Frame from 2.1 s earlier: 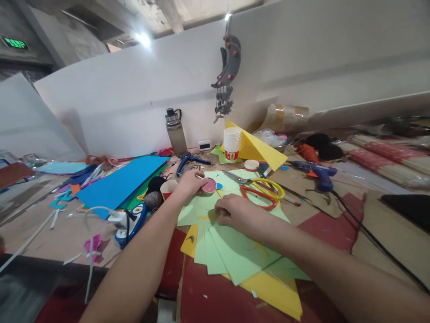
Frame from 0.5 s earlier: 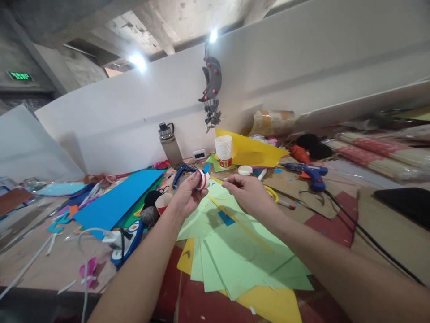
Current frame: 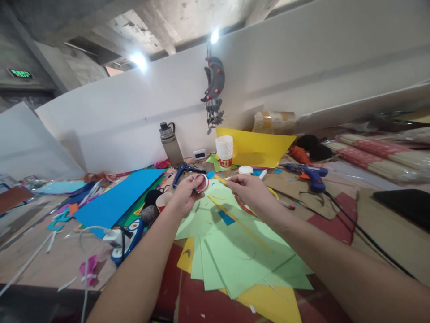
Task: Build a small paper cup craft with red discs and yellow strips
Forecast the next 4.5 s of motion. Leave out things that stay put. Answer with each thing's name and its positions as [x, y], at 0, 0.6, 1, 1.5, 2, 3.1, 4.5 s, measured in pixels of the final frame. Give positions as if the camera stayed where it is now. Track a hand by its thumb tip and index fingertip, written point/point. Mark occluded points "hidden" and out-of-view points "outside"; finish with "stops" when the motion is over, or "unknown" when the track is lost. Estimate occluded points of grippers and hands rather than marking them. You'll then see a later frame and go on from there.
red and white paper cup disc: [201, 183] [202, 184] [201, 179] [201, 182] [202, 178] [218, 178] [208, 181]
yellow paper strip: [224, 181] [223, 182] [221, 184] [220, 186] [226, 177] [232, 176] [225, 183]
left hand: [204, 177]/[203, 179] [206, 178]/[205, 180] [202, 174]/[202, 176] [204, 177]/[204, 179] [207, 183]/[205, 175] [211, 180]/[211, 165] [211, 178]/[212, 174]

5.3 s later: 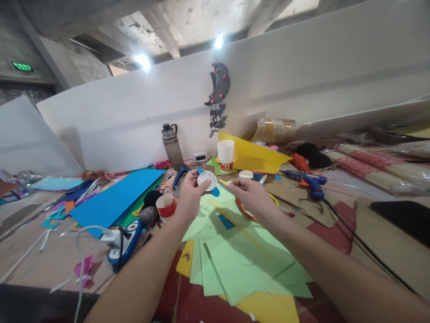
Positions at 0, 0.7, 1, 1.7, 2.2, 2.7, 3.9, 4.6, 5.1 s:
red and white paper cup disc: [207, 181] [217, 187] [217, 187] [217, 187] [210, 184] [208, 184] [212, 186] [211, 185] [209, 183]
yellow paper strip: [227, 184] [236, 187] [236, 187] [236, 189] [239, 180] [232, 193] [233, 190] [233, 190] [236, 191]
left hand: [211, 179]/[205, 171] [223, 187]/[216, 176] [222, 187]/[216, 179] [226, 190]/[215, 177] [220, 186]/[213, 177] [213, 181]/[211, 177] [217, 183]/[216, 180] [218, 186]/[215, 181] [218, 185]/[212, 176]
right hand: [227, 184]/[230, 191] [226, 188]/[227, 192] [224, 189]/[227, 192] [231, 191]/[231, 195] [233, 184]/[232, 187] [232, 179]/[232, 185] [234, 176]/[235, 180] [233, 177]/[235, 182] [225, 186]/[228, 194]

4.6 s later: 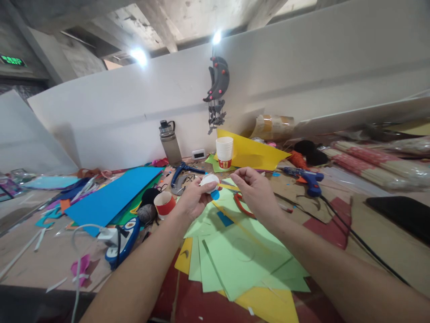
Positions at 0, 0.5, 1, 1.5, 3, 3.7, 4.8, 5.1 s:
red and white paper cup disc: [210, 182] [208, 180] [199, 174] [203, 175] [212, 178] [207, 180] [197, 178] [198, 179]
yellow paper strip: [231, 187] [235, 188] [230, 181] [232, 177] [241, 178] [237, 178] [208, 176] [219, 225]
left hand: [217, 183]/[213, 178] [216, 182]/[210, 173] [208, 177]/[200, 165] [207, 177]/[204, 171] [217, 182]/[211, 176] [213, 180]/[209, 176] [200, 176]/[196, 175] [201, 178]/[198, 175]
right hand: [232, 174]/[233, 179] [223, 183]/[226, 191] [228, 183]/[224, 182] [228, 177]/[226, 180] [226, 183]/[224, 183] [226, 184]/[224, 188] [215, 178]/[215, 188] [213, 221]/[218, 230]

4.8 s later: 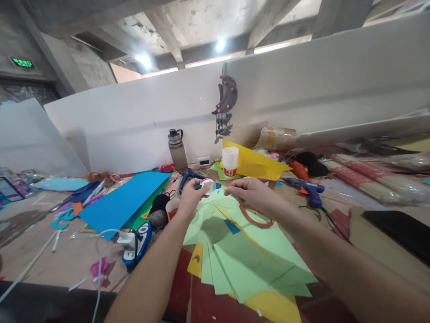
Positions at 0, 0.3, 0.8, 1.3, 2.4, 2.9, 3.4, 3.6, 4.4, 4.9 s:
yellow paper strip: [226, 190] [241, 235] [224, 225] stops
blue hot glue gun: [309, 189] [309, 189] [309, 189] [309, 189] hidden hidden hidden [271, 158] [254, 177] [250, 180]
right hand: [227, 189]/[226, 197] [226, 228]/[230, 237] [227, 187]/[225, 191] [258, 209]/[260, 198] unknown

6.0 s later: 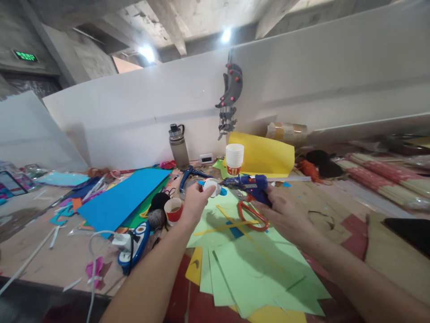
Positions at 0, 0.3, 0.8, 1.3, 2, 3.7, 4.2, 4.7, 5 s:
red and white paper cup disc: [212, 187] [211, 187] [211, 187] [211, 187] [210, 186] [206, 184] [206, 183] [192, 176] [193, 177]
yellow paper strip: [225, 228] [225, 228] [225, 228] [225, 228] [225, 228] [225, 228] [225, 228] [225, 228] [201, 234]
blue hot glue gun: [253, 185] [253, 185] [252, 185] [252, 185] [254, 184] [273, 177] [321, 186] [329, 197] [333, 203]
left hand: [215, 186]/[212, 189] [214, 185]/[211, 189] [214, 185]/[211, 189] [214, 185]/[211, 189] [214, 185]/[211, 189] [211, 183]/[207, 183] [209, 181]/[207, 182] [196, 174]/[192, 175] [197, 175]/[194, 175]
right hand: [252, 198]/[248, 188] [252, 198]/[247, 185] [253, 198]/[248, 188] [252, 197]/[249, 190] [252, 196]/[249, 188] [270, 188]/[273, 193] [318, 188]/[322, 200] [274, 198]/[275, 207] [206, 230]/[205, 231]

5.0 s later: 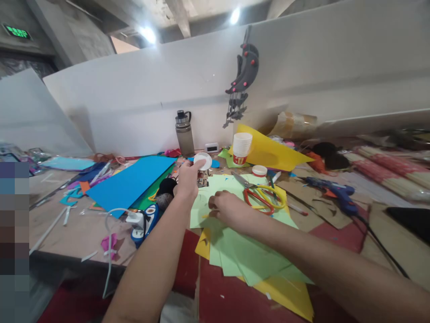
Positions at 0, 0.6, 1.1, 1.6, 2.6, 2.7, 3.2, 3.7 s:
red and white paper cup disc: [202, 161] [208, 166] [218, 172] [225, 175] [228, 177] stops
yellow paper strip: [208, 215] [250, 218] [261, 204] [272, 209] [270, 209] stops
left hand: [207, 159]/[203, 159] [212, 163]/[208, 164] [224, 170]/[221, 169] [231, 173]/[228, 172] [236, 178]/[231, 173] stops
right hand: [214, 212]/[212, 212] [232, 191]/[232, 194] [247, 169]/[243, 172] [243, 174]/[242, 177] [242, 175]/[242, 179] stops

